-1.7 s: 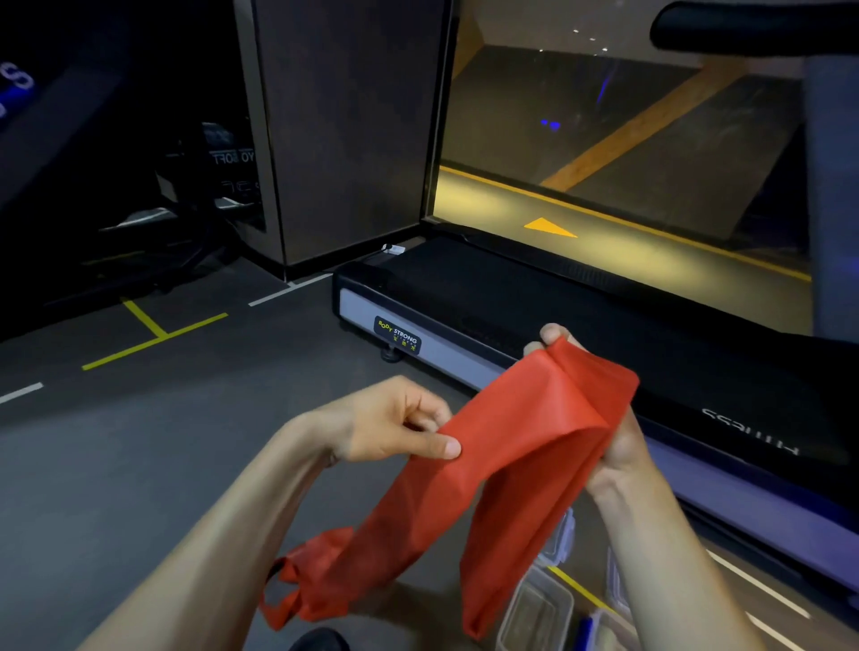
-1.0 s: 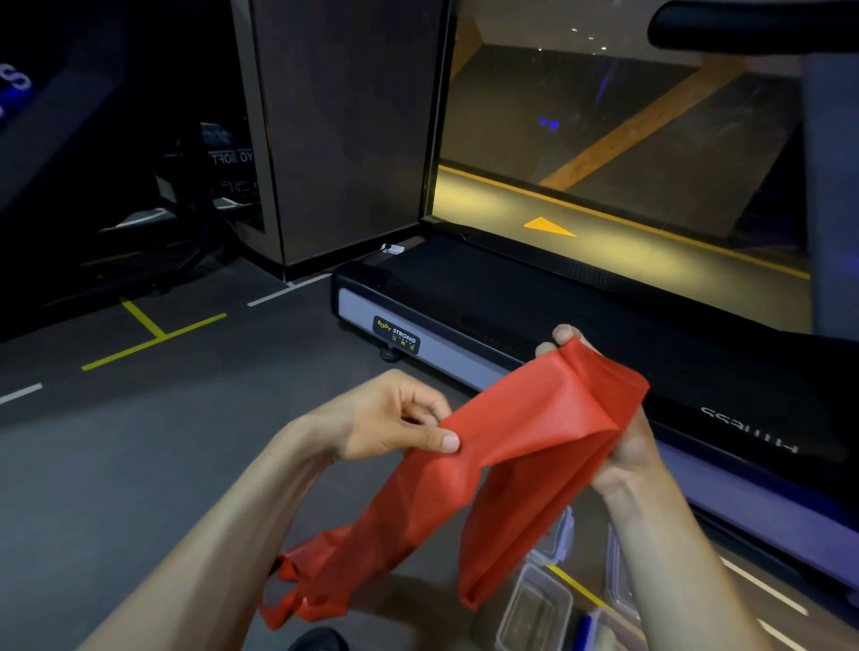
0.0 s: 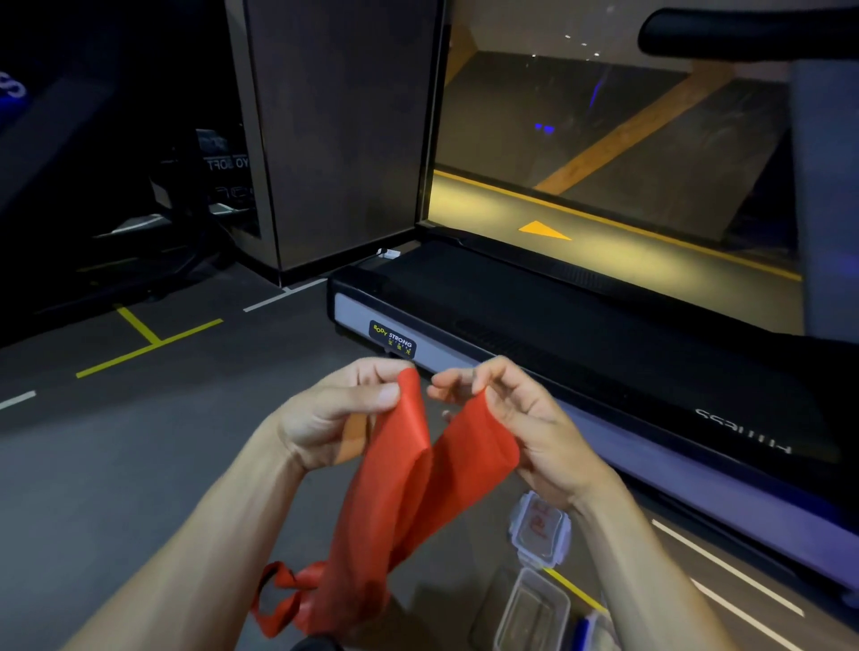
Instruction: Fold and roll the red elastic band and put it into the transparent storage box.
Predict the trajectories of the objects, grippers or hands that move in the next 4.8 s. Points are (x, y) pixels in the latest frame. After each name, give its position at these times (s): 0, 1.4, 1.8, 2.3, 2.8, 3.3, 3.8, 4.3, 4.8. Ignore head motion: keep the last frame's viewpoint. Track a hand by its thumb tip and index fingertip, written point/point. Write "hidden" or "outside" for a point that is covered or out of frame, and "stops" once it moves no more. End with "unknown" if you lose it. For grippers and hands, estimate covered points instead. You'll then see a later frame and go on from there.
red elastic band: (403, 483) (460, 439) (466, 425) (418, 477) (424, 487) (494, 438) (492, 453) (424, 452) (433, 483)
left hand: (415, 407)/(414, 403) (448, 442)/(441, 443) (419, 408)/(402, 412) (428, 393)/(433, 406) (454, 419)/(449, 430) (461, 430)/(455, 443) (466, 430)/(460, 437) (430, 396)/(419, 404) (460, 414)/(453, 428)
right hand: (477, 391)/(471, 395) (548, 349)/(540, 347) (525, 385)/(524, 388) (485, 387)/(480, 391) (456, 398)/(450, 400) (521, 344)/(517, 349) (533, 346)/(534, 350) (457, 405)/(457, 406) (466, 376)/(463, 387)

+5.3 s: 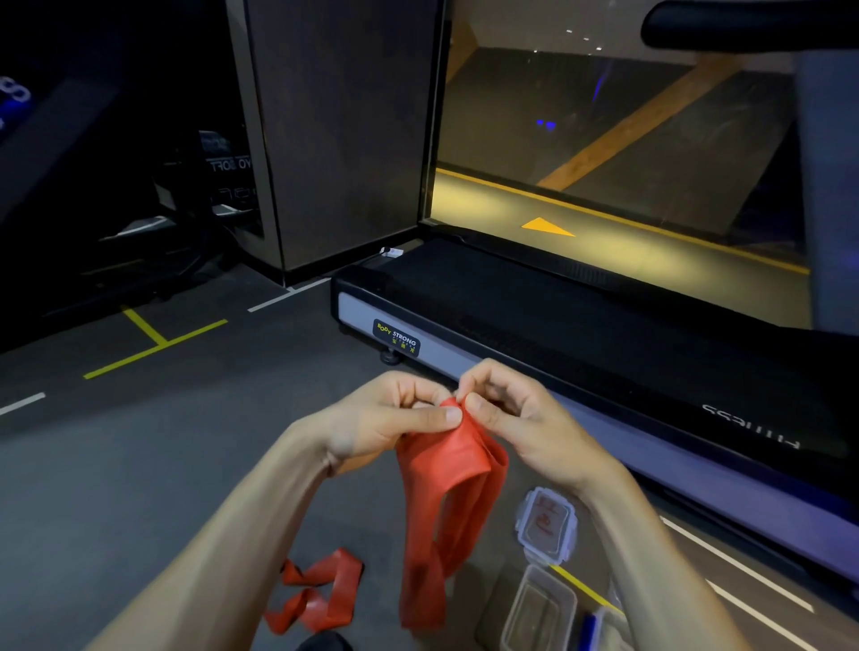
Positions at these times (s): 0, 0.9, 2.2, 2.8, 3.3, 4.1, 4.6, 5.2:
red elastic band: (446, 477) (500, 438) (428, 450) (428, 482) (474, 462) (488, 444) (487, 438) (440, 484)
left hand: (461, 417)/(451, 433) (467, 452)/(453, 444) (420, 391)/(416, 382) (461, 421)/(442, 428) (459, 432)/(432, 455) (460, 444)/(459, 440) (456, 429)/(443, 438) (464, 412)/(447, 430)
right hand: (461, 397)/(457, 402) (536, 354)/(532, 355) (465, 395)/(461, 397) (455, 394)/(452, 396) (503, 362)/(499, 367) (528, 360)/(527, 364) (525, 361)/(523, 367) (483, 381)/(476, 387)

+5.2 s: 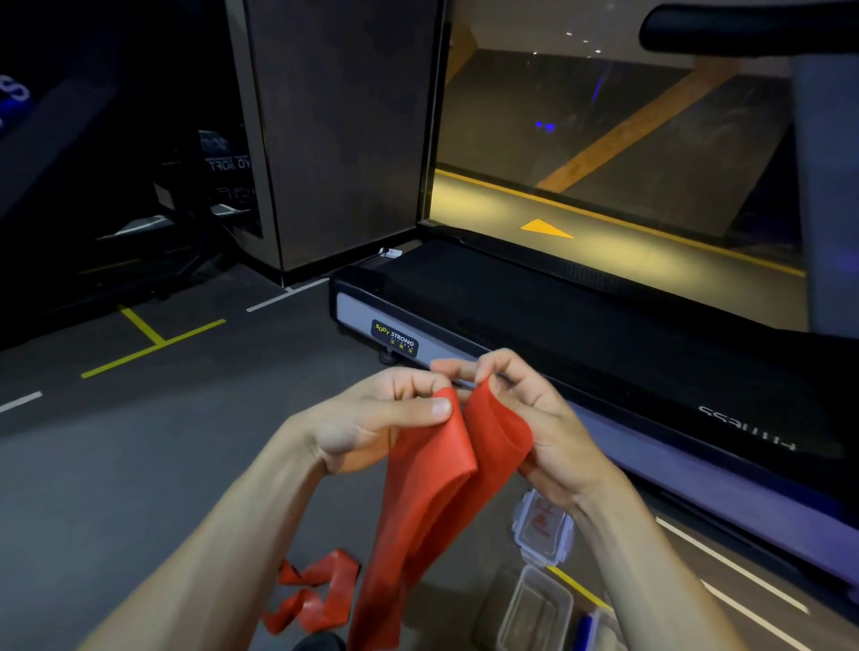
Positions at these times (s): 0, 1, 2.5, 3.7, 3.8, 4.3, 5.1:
red elastic band: (436, 483) (490, 440) (445, 466) (499, 438) (500, 439) (487, 447) (457, 425)
left hand: (459, 412)/(443, 430) (455, 441)/(448, 443) (446, 392)/(468, 394) (466, 438)/(461, 440) (466, 438)/(460, 440) (463, 442)/(454, 446) (444, 393)/(423, 402)
right hand: (479, 381)/(472, 387) (504, 370)/(502, 373) (478, 385)/(475, 391) (539, 350)/(536, 353) (540, 352)/(535, 354) (538, 353)/(537, 354) (489, 393)/(489, 393)

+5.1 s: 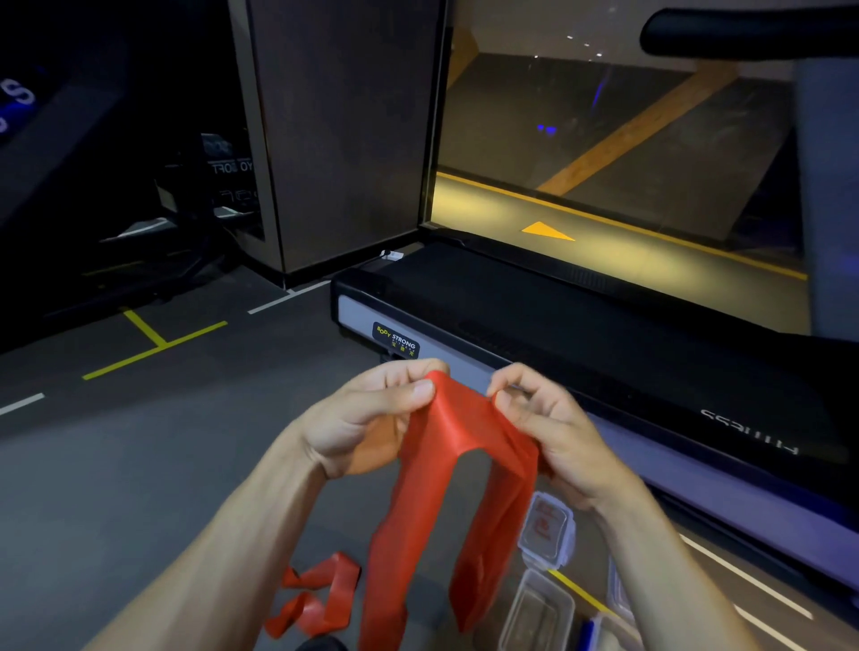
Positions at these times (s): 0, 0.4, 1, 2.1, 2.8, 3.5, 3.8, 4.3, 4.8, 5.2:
red elastic band: (459, 430) (440, 485) (471, 459) (446, 467) (469, 483) (485, 447) (458, 453) (449, 489) (485, 460) (485, 456)
left hand: (446, 397)/(425, 406) (465, 415)/(452, 425) (454, 431)/(449, 453) (451, 397)/(452, 419) (462, 436)/(445, 475) (459, 440)/(442, 450) (453, 400)/(442, 413) (466, 420)/(449, 434) (462, 436)/(446, 451) (457, 429)/(449, 440)
right hand: (492, 397)/(492, 397) (484, 378)/(478, 386) (500, 373)/(494, 375) (492, 388)/(486, 391) (493, 377)/(493, 386) (515, 377)/(512, 378) (476, 404)/(472, 404) (464, 398)/(463, 402) (499, 380)/(501, 384) (512, 381)/(506, 383)

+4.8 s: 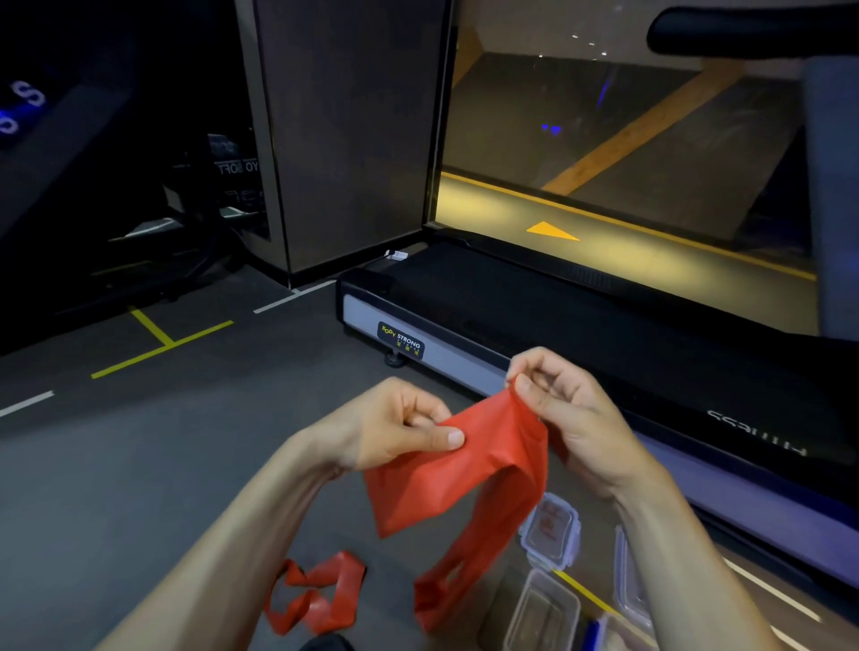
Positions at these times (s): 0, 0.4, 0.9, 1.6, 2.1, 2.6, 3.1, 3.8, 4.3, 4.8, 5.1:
red elastic band: (494, 459) (493, 455) (466, 445) (481, 450) (500, 455) (464, 455) (449, 492) (474, 484) (465, 478) (438, 507) (448, 506)
left hand: (470, 434)/(454, 450) (465, 428)/(457, 439) (458, 389)/(441, 411) (449, 430)/(441, 450) (451, 429)/(446, 434) (454, 388)/(430, 401) (456, 431)/(439, 438) (446, 427)/(439, 423) (451, 406)/(442, 417) (449, 433)/(433, 434) (445, 439)/(435, 438)
right hand: (507, 379)/(510, 383) (520, 380)/(515, 382) (478, 404)/(475, 403) (495, 387)/(492, 388) (520, 380)/(514, 380) (484, 391)/(483, 391) (454, 409)/(451, 412) (478, 397)/(479, 402) (468, 403)/(465, 406) (449, 417)/(447, 420) (447, 422)/(445, 429)

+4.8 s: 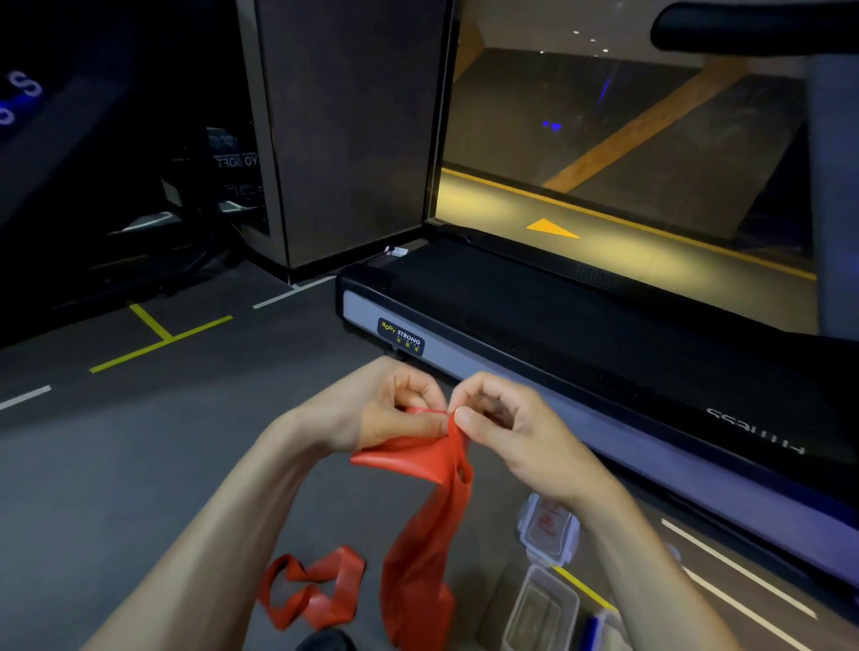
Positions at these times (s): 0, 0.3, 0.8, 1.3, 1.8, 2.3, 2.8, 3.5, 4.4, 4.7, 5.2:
red elastic band: (443, 503) (452, 502) (465, 490) (470, 492) (471, 493) (451, 502) (467, 493) (476, 494) (459, 504) (463, 501) (479, 501)
left hand: (453, 429)/(438, 430) (449, 435)/(440, 434) (440, 406)/(434, 402) (443, 401)/(432, 401) (441, 408)/(433, 404) (454, 421)/(445, 418) (452, 396)/(438, 375) (459, 388)/(444, 372) (457, 409)/(453, 385) (462, 405)/(452, 382) (468, 401)/(458, 373)
right hand: (454, 413)/(451, 416) (452, 418)/(450, 425) (472, 406)/(468, 409) (472, 407)/(469, 410) (472, 411)/(470, 415) (458, 408)/(456, 411) (470, 399)/(467, 403) (478, 395)/(477, 400) (467, 406)/(466, 412) (467, 402)/(464, 404) (478, 396)/(473, 398)

